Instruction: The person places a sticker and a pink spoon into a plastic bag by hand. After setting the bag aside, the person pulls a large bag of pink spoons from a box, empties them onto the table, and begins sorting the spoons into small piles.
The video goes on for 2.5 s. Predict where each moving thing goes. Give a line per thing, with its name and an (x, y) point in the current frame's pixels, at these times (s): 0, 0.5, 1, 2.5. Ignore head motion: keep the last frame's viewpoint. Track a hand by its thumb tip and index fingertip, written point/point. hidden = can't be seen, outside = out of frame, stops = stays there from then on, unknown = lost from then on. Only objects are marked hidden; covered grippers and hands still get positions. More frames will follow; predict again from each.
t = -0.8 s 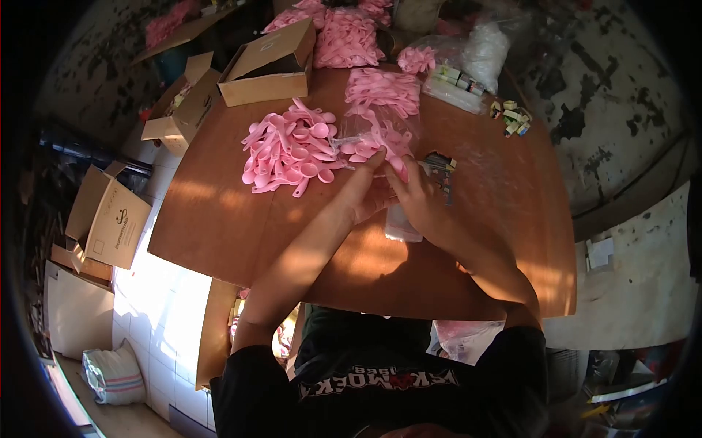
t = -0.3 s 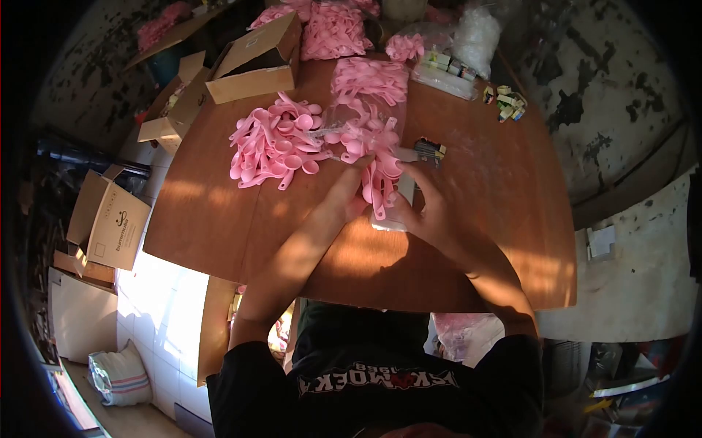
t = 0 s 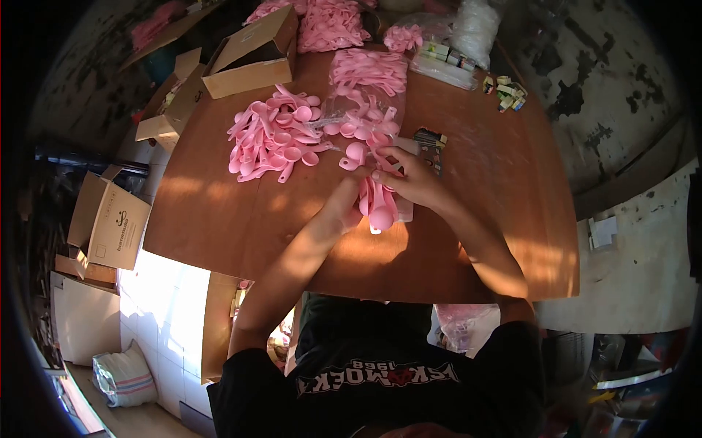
bunch of pink plastic spoons: (376, 199) (364, 199) (332, 185) (249, 190)
left hand: (371, 163)/(386, 163) (354, 180)/(360, 170) (326, 181)/(325, 172) (249, 177)/(252, 168)
right hand: (373, 176)/(378, 153) (371, 173)/(368, 159) (350, 155)/(351, 140) (261, 97)/(260, 85)

